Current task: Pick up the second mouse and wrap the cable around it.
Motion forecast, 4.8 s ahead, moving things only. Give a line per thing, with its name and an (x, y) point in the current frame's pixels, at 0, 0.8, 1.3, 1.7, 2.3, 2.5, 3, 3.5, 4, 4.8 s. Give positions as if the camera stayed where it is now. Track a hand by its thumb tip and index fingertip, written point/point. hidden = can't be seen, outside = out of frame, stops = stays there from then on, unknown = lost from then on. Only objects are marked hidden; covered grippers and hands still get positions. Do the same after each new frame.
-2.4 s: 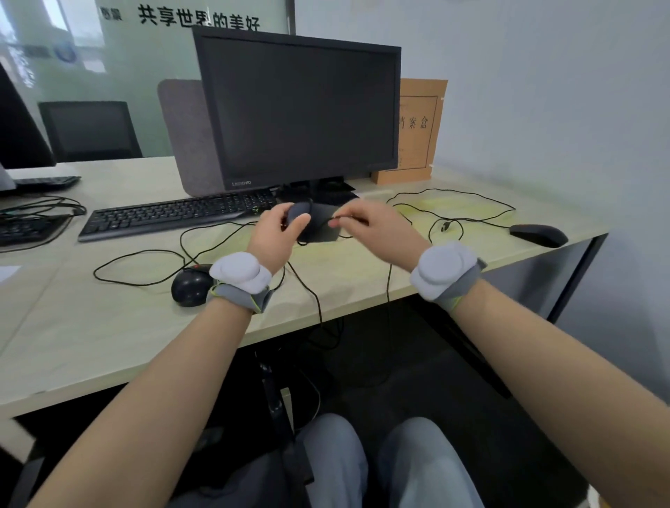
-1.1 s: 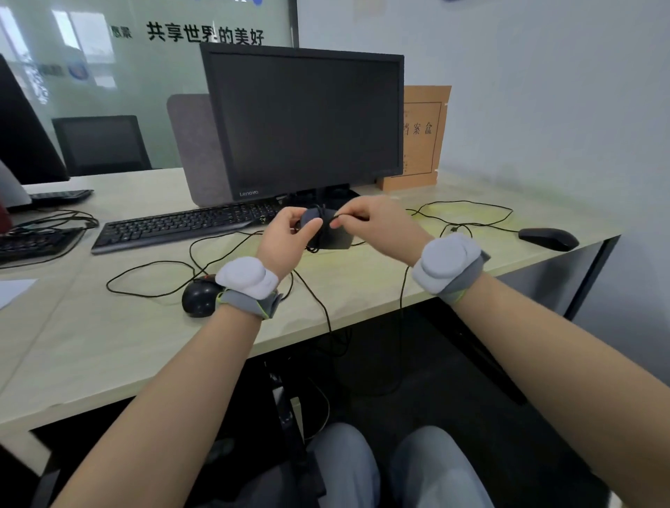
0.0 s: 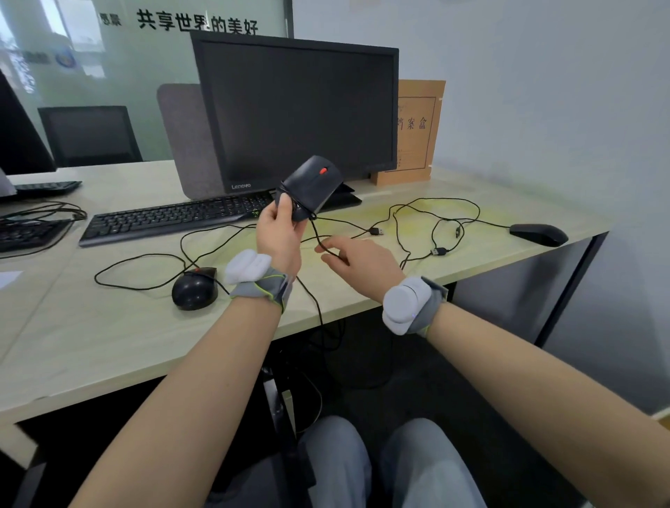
black wired mouse with red scroll wheel: (310, 186) (358, 196) (307, 223) (356, 238) (330, 190) (307, 202) (342, 242) (358, 221) (311, 206) (353, 216)
left hand: (287, 198)/(296, 197) (318, 200)/(341, 194) (297, 214)/(292, 210) (323, 222)/(338, 217) (294, 193)/(312, 194) (280, 200)/(287, 200) (322, 224)/(325, 218) (318, 214)/(347, 211) (284, 207)/(298, 212) (316, 212)/(341, 212)
right hand: (323, 250)/(316, 247) (366, 215)/(349, 218) (326, 225)/(320, 223) (339, 201)/(343, 200) (326, 245)/(323, 244) (326, 244)/(324, 249) (327, 217)/(335, 215) (366, 205)/(359, 202) (321, 218)/(327, 233) (363, 228)/(361, 233)

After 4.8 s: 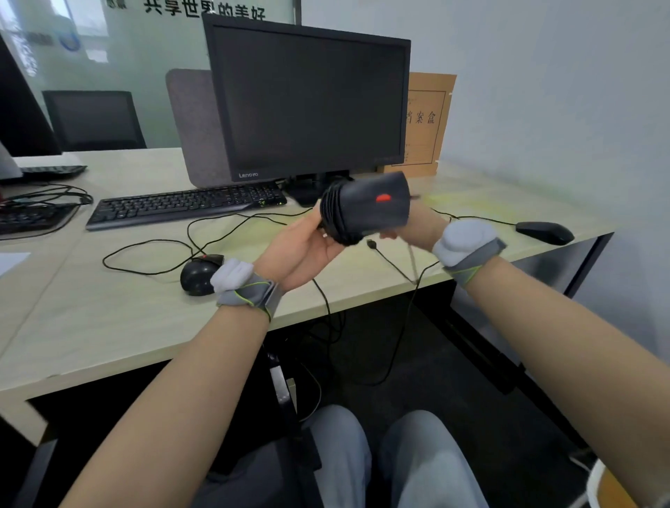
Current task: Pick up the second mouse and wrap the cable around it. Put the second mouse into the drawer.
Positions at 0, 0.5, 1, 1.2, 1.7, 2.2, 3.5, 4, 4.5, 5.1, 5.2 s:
black wired mouse with red scroll wheel: (364, 206) (317, 226) (368, 248) (365, 207) (328, 205) (293, 260) (162, 441) (174, 441) (174, 437) (166, 444) (160, 440)
left hand: (328, 202)/(353, 202) (304, 213)/(305, 209) (332, 226)/(352, 230) (320, 200)/(344, 202) (297, 200)/(309, 203) (263, 248)/(273, 250) (148, 397)/(141, 399) (158, 396)/(153, 398) (172, 392)/(171, 394) (182, 380)/(184, 367) (181, 377)/(191, 367)
right hand: (373, 219)/(371, 224) (330, 211)/(325, 229) (352, 198)/(355, 204) (368, 216)/(368, 229) (322, 262)/(315, 266) (308, 311)/(295, 313) (148, 434)/(162, 419) (169, 452)/(187, 425) (165, 467)/(189, 431) (153, 493)/(183, 433) (145, 490)/(174, 429)

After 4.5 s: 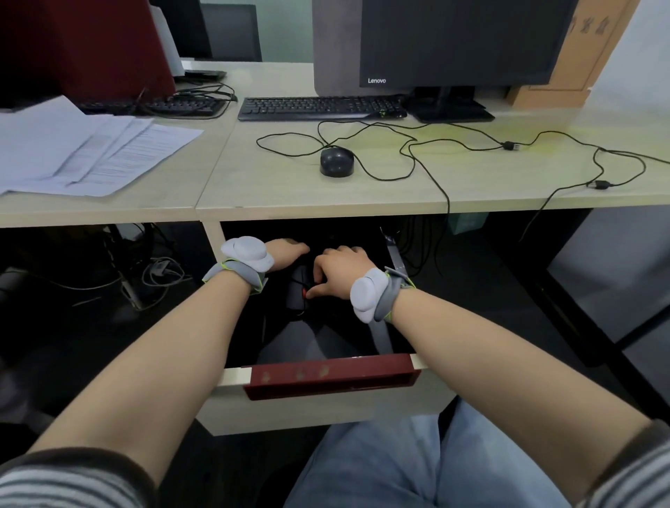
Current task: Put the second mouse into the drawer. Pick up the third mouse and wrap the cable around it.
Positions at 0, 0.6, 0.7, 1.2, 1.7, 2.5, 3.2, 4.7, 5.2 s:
black wired mouse with red scroll wheel: (337, 161) (337, 161) (337, 161) (337, 161) (353, 148) (490, 152) (521, 102) (471, 128) (515, 72)
left hand: (307, 247)/(302, 252) (319, 236)/(316, 232) (320, 233)/(322, 232) (336, 159)/(331, 169) (365, 153)/(338, 152) (470, 109)/(484, 97) (478, 118)/(488, 106) (452, 122)/(461, 113) (475, 77)/(490, 74)
right hand: (303, 293)/(318, 278) (296, 306)/(313, 279) (291, 301)/(308, 273) (365, 162)/(365, 180) (379, 160)/(375, 175) (497, 129)/(487, 133) (536, 97)/(532, 79) (487, 93)/(494, 94) (482, 111)/(484, 107)

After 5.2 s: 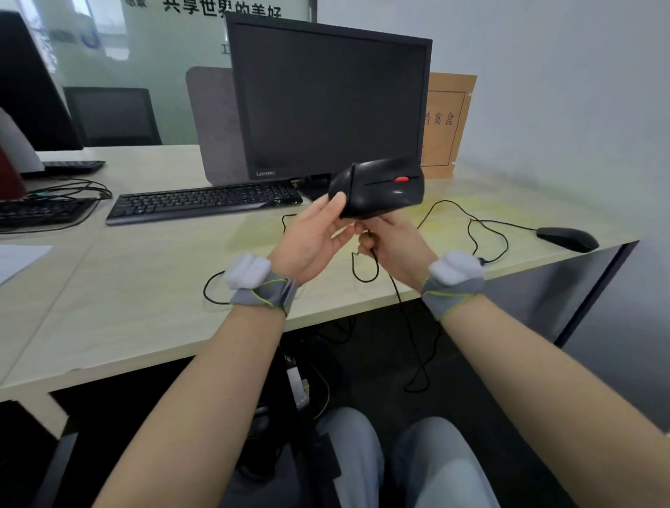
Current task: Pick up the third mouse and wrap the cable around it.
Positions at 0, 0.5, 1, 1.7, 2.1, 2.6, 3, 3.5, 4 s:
black wired mouse with red scroll wheel: (377, 188) (337, 222) (362, 253) (377, 215) (333, 221) (365, 252) (383, 261) (339, 210) (369, 252)
left hand: (340, 194)/(353, 194) (335, 217)/(328, 216) (346, 242)/(355, 233) (339, 218)/(358, 221) (316, 226)/(318, 226) (338, 246)/(350, 235) (342, 239)/(357, 241) (322, 211)/(318, 207) (345, 237)/(357, 226)
right hand: (357, 220)/(357, 218) (361, 245)/(355, 252) (361, 233)/(362, 230) (371, 237)/(365, 247) (336, 261)/(335, 270) (364, 208)/(368, 213) (377, 215)/(374, 225) (337, 248)/(335, 256) (368, 220)/(371, 219)

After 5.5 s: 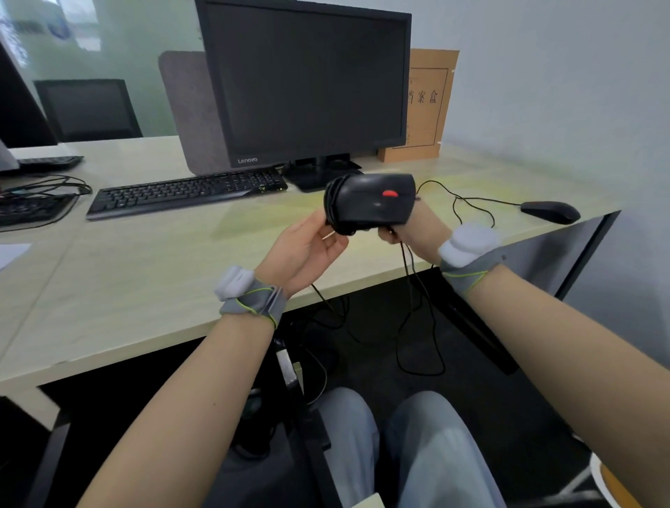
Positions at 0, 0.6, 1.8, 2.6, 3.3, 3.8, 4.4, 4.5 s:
black wired mouse with red scroll wheel: (370, 202) (335, 223) (328, 215) (369, 232) (337, 193) (355, 225) (373, 212) (366, 200)
left hand: (330, 206)/(348, 210) (318, 216)/(318, 205) (311, 213)/(315, 207) (328, 223)/(341, 228) (318, 191)/(318, 182) (328, 217)/(342, 207) (331, 208)/(341, 213) (328, 202)/(341, 205)
right hand: (382, 216)/(370, 221) (344, 212)/(337, 223) (339, 221)/(334, 233) (364, 203)/(367, 207) (336, 223)/(334, 227) (364, 196)/(361, 203) (374, 198)/(376, 194) (378, 211)/(373, 206)

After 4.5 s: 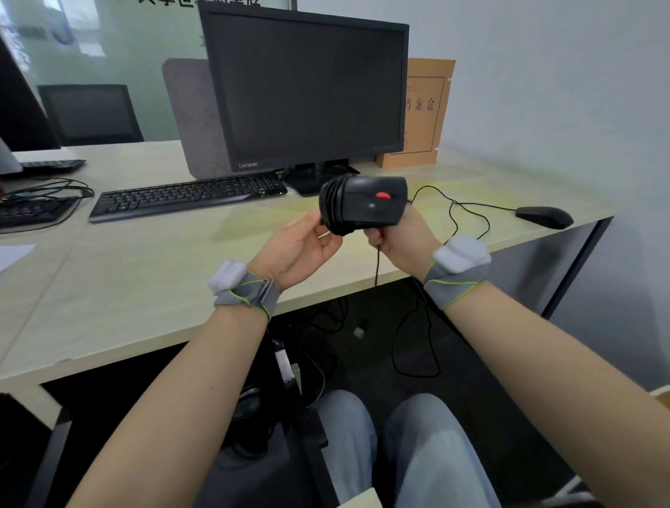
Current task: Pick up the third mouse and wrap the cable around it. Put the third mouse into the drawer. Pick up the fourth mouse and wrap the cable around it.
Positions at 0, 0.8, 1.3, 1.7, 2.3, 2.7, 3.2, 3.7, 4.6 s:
black wired mouse with red scroll wheel: (363, 203) (314, 229) (257, 354) (206, 468) (220, 492) (217, 501) (223, 507) outside hidden
left hand: (326, 206)/(339, 209) (295, 224)/(305, 220) (248, 313)/(262, 315) (209, 406)/(223, 416) (225, 437)/(235, 443) (228, 437)/(235, 440) (229, 450)/(232, 446) (224, 462)/(217, 461) (398, 189)/(407, 198)
right hand: (375, 214)/(370, 209) (328, 265)/(312, 270) (282, 327)/(291, 325) (237, 429)/(245, 422) (248, 468)/(254, 459) (249, 471)/(260, 454) (257, 505)/(272, 489) outside (404, 212)/(404, 224)

